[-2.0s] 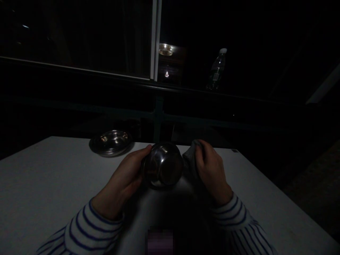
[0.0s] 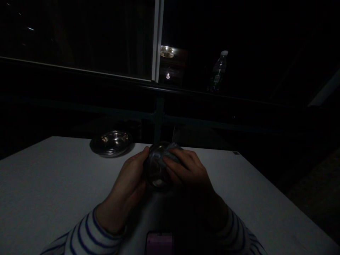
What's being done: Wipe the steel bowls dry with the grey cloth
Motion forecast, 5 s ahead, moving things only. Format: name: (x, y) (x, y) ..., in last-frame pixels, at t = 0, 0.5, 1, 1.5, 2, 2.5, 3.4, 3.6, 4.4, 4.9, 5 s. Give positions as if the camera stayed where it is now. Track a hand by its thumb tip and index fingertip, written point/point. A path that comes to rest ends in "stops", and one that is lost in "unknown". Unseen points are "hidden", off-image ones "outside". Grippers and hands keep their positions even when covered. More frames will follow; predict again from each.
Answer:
small steel bowl: (163, 166) (162, 163) (166, 166) (162, 164) (157, 152) (159, 153) (159, 153) (158, 151) (160, 154) (157, 153) (155, 152)
grey cloth: (171, 154) (170, 154) (174, 154) (166, 157) (165, 160) (174, 158) (174, 161) (178, 155) (179, 153) (172, 154) (170, 157)
left hand: (153, 149)/(158, 151) (151, 149)/(157, 152) (156, 151)/(160, 154) (150, 148)/(155, 149) (142, 142)/(145, 141) (142, 141)/(146, 140) (143, 144)/(146, 140) (142, 144)/(144, 140) (141, 145)/(144, 141) (141, 143)/(141, 140) (140, 143)/(141, 140)
right hand: (169, 168)/(163, 159) (168, 170)/(161, 160) (168, 168)/(163, 158) (160, 176)/(156, 164) (160, 181)/(153, 172) (168, 175)/(162, 171) (170, 174)/(166, 169) (172, 174)/(168, 167) (179, 163)/(175, 151) (177, 161)/(174, 150) (176, 162)/(172, 151)

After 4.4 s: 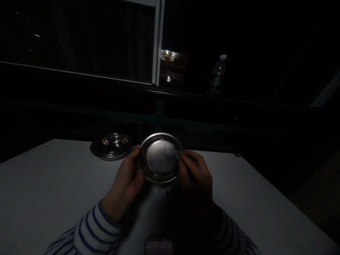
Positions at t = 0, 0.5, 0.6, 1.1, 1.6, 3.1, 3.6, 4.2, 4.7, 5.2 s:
small steel bowl: (161, 157) (158, 156) (156, 155) (161, 164) (163, 168) (163, 170) (163, 170) (165, 170) (161, 170) (161, 170)
grey cloth: (179, 157) (173, 157) (170, 160) (179, 158) (177, 156) (173, 157) (170, 161) (169, 161) (177, 152) (177, 155)
left hand: (142, 148)/(145, 144) (142, 146)/(142, 144) (141, 146)/(142, 143) (148, 149)/(151, 150) (152, 149)/(154, 152) (157, 153)/(158, 160) (157, 153)/(159, 161) (159, 155)/(160, 161) (151, 152)/(154, 153) (149, 152)/(153, 153)
right hand: (180, 166)/(176, 155) (178, 164)/(174, 154) (176, 165)/(173, 154) (181, 162)/(175, 152) (180, 163)/(174, 153) (167, 176)/(161, 168) (163, 182)/(156, 174) (160, 185)/(155, 174) (172, 172)/(166, 161) (168, 174)/(165, 160)

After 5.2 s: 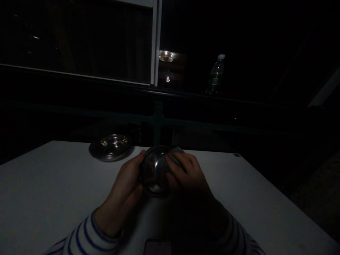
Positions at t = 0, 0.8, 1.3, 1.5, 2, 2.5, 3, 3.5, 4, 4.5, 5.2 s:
small steel bowl: (160, 171) (164, 168) (164, 171) (164, 170) (158, 162) (164, 165) (157, 160) (157, 160) (160, 162) (163, 169) (164, 171)
grey cloth: (176, 155) (170, 167) (181, 160) (170, 166) (165, 168) (166, 168) (175, 160) (168, 169) (170, 169) (184, 159) (177, 163)
left hand: (148, 153)/(152, 153) (150, 153)/(153, 153) (153, 154)/(157, 158) (151, 155)/(154, 158) (144, 151)/(147, 152) (145, 151)/(149, 152) (141, 150)/(145, 148) (140, 149)/(144, 148) (143, 149)/(146, 150) (150, 152)/(154, 154) (152, 153)/(155, 157)
right hand: (167, 175)/(163, 160) (166, 179)/(162, 165) (170, 173)/(166, 161) (164, 179)/(160, 166) (158, 189)/(152, 175) (159, 188)/(152, 177) (168, 181)/(162, 169) (167, 184)/(161, 172) (165, 185)/(160, 173) (175, 173)/(172, 163) (169, 179)/(165, 168)

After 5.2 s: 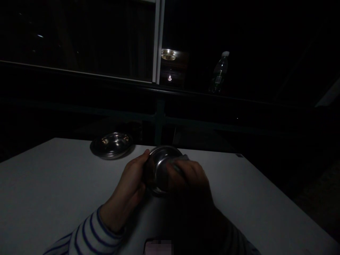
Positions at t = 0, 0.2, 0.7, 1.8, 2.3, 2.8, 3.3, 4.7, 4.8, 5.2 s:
small steel bowl: (165, 171) (166, 171) (166, 173) (166, 172) (164, 171) (162, 167) (165, 168) (162, 163) stops
grey cloth: (178, 162) (173, 165) (182, 159) (182, 157) (176, 163) (182, 156) (181, 158) (171, 165) (166, 167) (166, 167)
left hand: (153, 152)/(156, 156) (156, 153)/(158, 158) (157, 154)/(160, 160) (157, 154)/(160, 160) (151, 151)/(154, 154) (150, 151)/(154, 152) (150, 152)/(154, 151) (145, 150)/(149, 149) (145, 149)/(148, 148) (148, 151)/(152, 151)
right hand: (170, 179)/(166, 167) (165, 182)/(161, 170) (169, 178)/(167, 165) (173, 174)/(168, 164) (172, 176)/(166, 165) (177, 171)/(172, 160) (175, 175)/(171, 165) (168, 185)/(160, 172) (164, 188)/(155, 175) (166, 186)/(158, 174)

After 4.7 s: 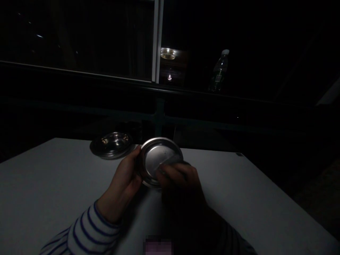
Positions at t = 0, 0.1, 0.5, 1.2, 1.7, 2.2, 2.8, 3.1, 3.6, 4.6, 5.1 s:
small steel bowl: (161, 162) (161, 161) (162, 162) (160, 160) (157, 159) (163, 162) (164, 170) (163, 171) (161, 166) (165, 168) (169, 174)
grey cloth: (170, 164) (165, 166) (165, 166) (165, 165) (175, 159) (171, 169) (181, 154) (179, 150) (168, 168) (168, 159) (171, 158)
left hand: (144, 149)/(148, 148) (144, 148)/(147, 147) (147, 150)/(151, 150) (141, 148)/(145, 147) (142, 148)/(147, 148) (144, 148)/(148, 147) (151, 151)/(156, 154) (152, 152)/(156, 155) (148, 152)/(153, 152) (155, 156)/(163, 158) (158, 155)/(163, 172)
right hand: (167, 184)/(159, 171) (163, 187)/(154, 174) (165, 185)/(157, 173) (165, 187)/(156, 175) (166, 186)/(158, 175) (167, 188)/(156, 178) (165, 180)/(160, 166) (164, 178)/(158, 164) (158, 187)/(151, 172) (160, 182)/(156, 168) (177, 168)/(170, 155)

